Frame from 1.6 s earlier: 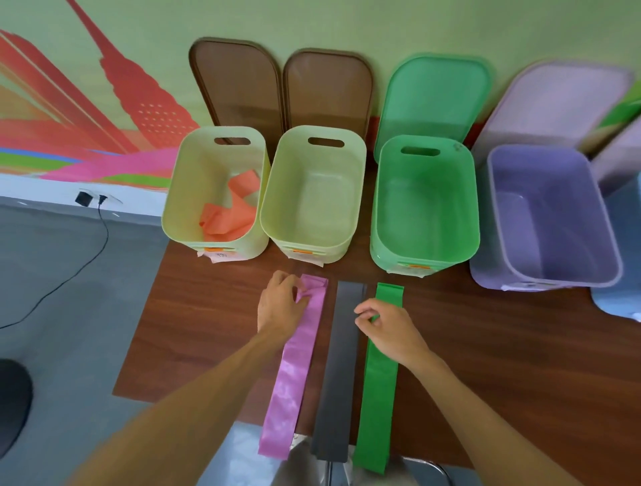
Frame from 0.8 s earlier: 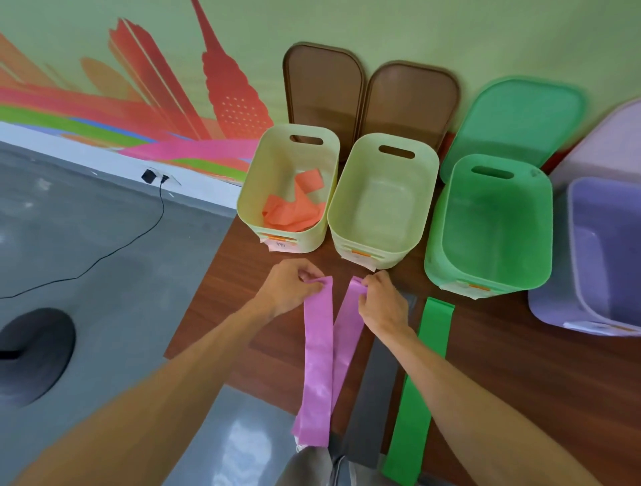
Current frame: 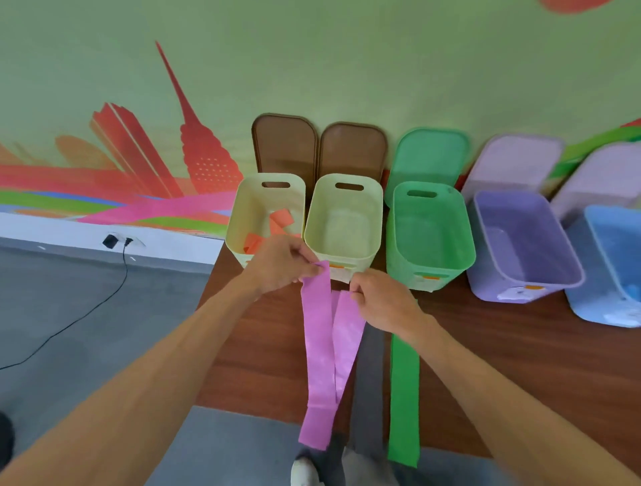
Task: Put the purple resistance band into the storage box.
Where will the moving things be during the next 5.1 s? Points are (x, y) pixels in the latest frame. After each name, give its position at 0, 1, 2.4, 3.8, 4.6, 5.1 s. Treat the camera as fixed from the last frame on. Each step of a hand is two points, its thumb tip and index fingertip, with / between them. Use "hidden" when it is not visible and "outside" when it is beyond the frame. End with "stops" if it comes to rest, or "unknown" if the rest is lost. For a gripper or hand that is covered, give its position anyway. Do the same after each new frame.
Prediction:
purple resistance band: (319, 356) (495, 200) (504, 261) (504, 261) (504, 261) hidden
purple resistance band: (346, 341) (498, 243) (524, 278) stops
purple resistance band: hidden (457, 298) (466, 292) (397, 301) (386, 304) (438, 263)
purple resistance band: hidden (333, 335) (333, 335) (320, 372) (326, 363) (376, 240)
left hand: (319, 271)/(314, 267) (578, 112)/(579, 107) (542, 217)/(549, 213) (341, 306)/(340, 292) (336, 292)/(334, 294) (397, 195)/(395, 198)
right hand: (354, 288)/(353, 290) (620, 158)/(622, 164) (606, 228)/(594, 233) (448, 300)/(450, 304) (421, 278)/(420, 279) (480, 200)/(484, 199)

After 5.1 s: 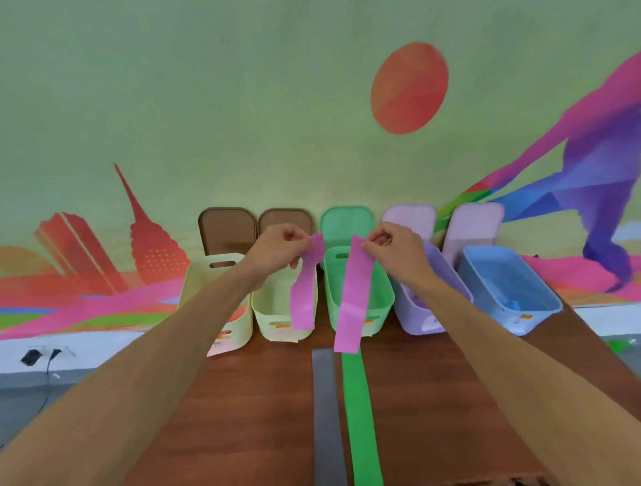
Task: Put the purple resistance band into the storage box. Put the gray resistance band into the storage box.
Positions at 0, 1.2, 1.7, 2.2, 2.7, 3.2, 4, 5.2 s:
purple resistance band: (355, 296) (443, 268) (420, 283) stops
purple resistance band: (306, 286) (417, 276) (415, 298) stops
gray resistance band: (327, 421) (327, 421) (327, 421) (327, 421) (327, 421) (327, 421) (325, 411) (297, 381)
gray resistance band: hidden hidden hidden hidden hidden hidden (329, 391) (326, 374)
left hand: (309, 246)/(309, 249) (435, 233)/(431, 230) (412, 266)/(411, 266) (324, 330)/(329, 334) (309, 356)/(311, 355) (323, 347)/(323, 343) (294, 349)/(294, 350) (293, 330)/(285, 332)
right hand: (365, 243)/(367, 242) (473, 233)/(473, 229) (448, 263)/(445, 266) (384, 322)/(383, 330) (355, 348)/(358, 346) (356, 353)/(361, 352) (327, 349)/(327, 342) (335, 327)/(334, 332)

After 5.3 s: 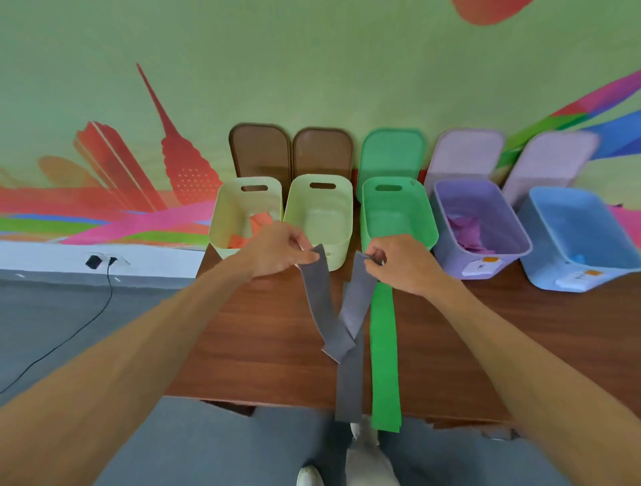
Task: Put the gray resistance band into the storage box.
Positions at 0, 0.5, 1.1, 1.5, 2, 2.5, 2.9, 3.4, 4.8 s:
gray resistance band: (322, 306) (314, 213) (307, 197) (309, 235) stops
gray resistance band: (355, 304) (357, 213) (340, 198) (333, 237) stops
gray resistance band: (351, 371) (351, 371) (351, 371) (351, 371) (351, 371) (351, 371) (366, 282) (361, 290) (312, 158)
gray resistance band: hidden hidden hidden hidden hidden hidden hidden (357, 317) (350, 152)
left hand: (319, 256)/(309, 257) (315, 149)/(305, 153) (316, 141)/(308, 142) (301, 180)/(301, 179) (312, 260)/(317, 261) (346, 286)/(346, 278) (346, 297)/(349, 287) (342, 283)/(337, 284) (303, 86)/(302, 94)
right hand: (369, 261)/(368, 264) (365, 154)/(363, 160) (341, 137)/(340, 145) (355, 194)/(349, 189) (365, 260)/(361, 261) (379, 284)/(372, 281) (377, 288)/(370, 283) (358, 286)/(356, 275) (350, 81)/(356, 95)

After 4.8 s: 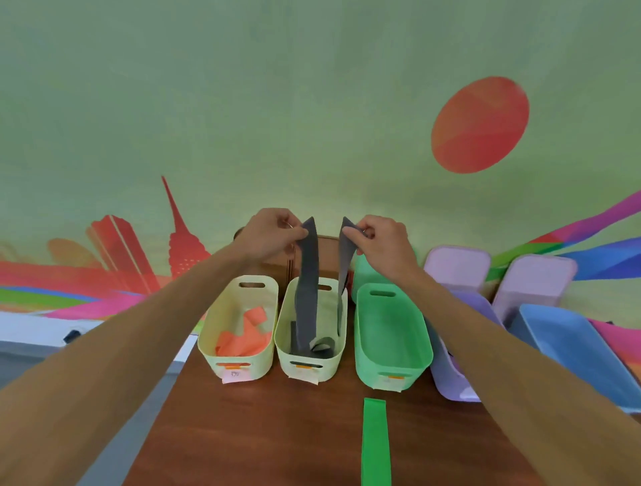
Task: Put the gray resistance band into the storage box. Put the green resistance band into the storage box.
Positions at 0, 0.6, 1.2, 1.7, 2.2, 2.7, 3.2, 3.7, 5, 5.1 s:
gray resistance band: (307, 284) (302, 330) stops
gray resistance band: (344, 273) (328, 331) stops
green resistance band: (376, 444) (376, 444) (376, 444) (376, 444) (376, 444) (397, 452) (388, 464) (385, 473) (365, 397) (369, 376)
left hand: (304, 231)/(302, 236) (303, 306)/(304, 302) (328, 394)/(336, 396) (364, 420)/(368, 413) (369, 412)/(372, 394) (367, 415)/(371, 393) (371, 395)/(371, 396) (372, 401)/(373, 399) (376, 357)/(372, 352) (384, 339)/(380, 332)
right hand: (346, 227)/(350, 237) (348, 310)/(342, 306) (386, 420)/(382, 411) (410, 439)/(404, 436) (410, 422)/(403, 418) (388, 405)/(383, 400) (382, 414)/(381, 408) (385, 418)/(387, 418) (433, 360)/(432, 363) (442, 345)/(442, 351)

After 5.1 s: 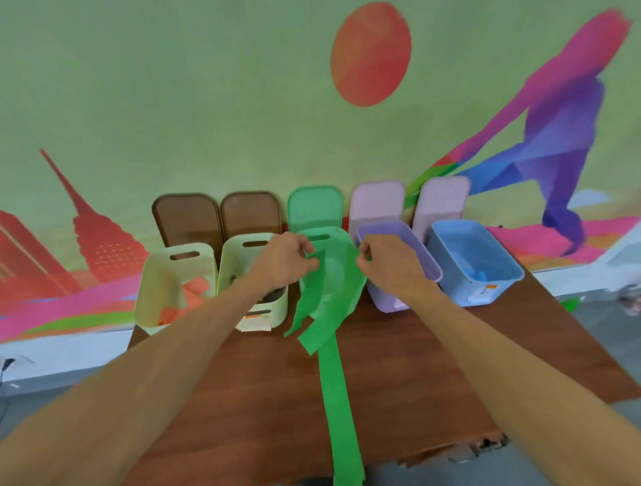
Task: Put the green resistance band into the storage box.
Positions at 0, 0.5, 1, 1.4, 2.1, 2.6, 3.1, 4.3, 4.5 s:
green resistance band: (309, 296) (337, 220) (314, 265) (317, 286) (317, 286) (317, 286) (317, 286) hidden hidden
green resistance band: (342, 304) (362, 216) (343, 262) (338, 282) (338, 282) (338, 282) (338, 282) hidden hidden
green resistance band: (340, 413) (340, 413) (340, 413) (340, 413) (340, 413) (341, 355) (339, 364) (341, 232) (342, 209)
green resistance band: hidden hidden hidden hidden hidden hidden (332, 349) (378, 227) (366, 209)
left hand: (315, 259)/(311, 254) (327, 168)/(323, 167) (325, 223)/(321, 219) (317, 259)/(315, 257) (322, 328)/(321, 319) (326, 334)/(326, 330) (305, 335)/(304, 339) (332, 182)/(330, 184) (334, 167)/(331, 170)
right hand: (365, 251)/(366, 258) (373, 158)/(373, 159) (357, 215)/(354, 217) (351, 253)/(354, 255) (352, 327)/(351, 327) (346, 329)/(341, 326) (329, 331)/(331, 329) (386, 166)/(388, 171) (385, 150)/(384, 153)

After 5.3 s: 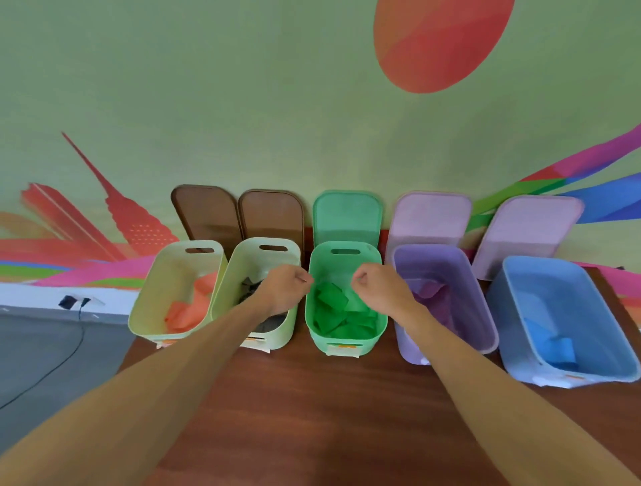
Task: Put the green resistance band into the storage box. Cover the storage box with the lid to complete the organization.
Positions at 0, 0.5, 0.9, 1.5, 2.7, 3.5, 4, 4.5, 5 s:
brown plastic lid: (206, 215) (206, 215) (206, 215) (199, 215) (184, 241) (175, 284) (164, 290) (157, 288) (136, 293)
left hand: (307, 281)/(313, 283) (141, 303)/(149, 306) (40, 291)/(52, 294) (145, 213)/(150, 202) (149, 240)/(146, 249) (139, 331)/(139, 298) (125, 339)/(129, 311) (120, 325)/(125, 311) (142, 272)/(152, 257)
right hand: (357, 280)/(356, 286) (245, 301)/(247, 311) (159, 284)/(172, 284) (204, 198)/(213, 195) (182, 240)/(209, 243) (171, 328)/(202, 304) (165, 340)/(191, 318) (159, 338)/(188, 309) (200, 276)/(209, 278)

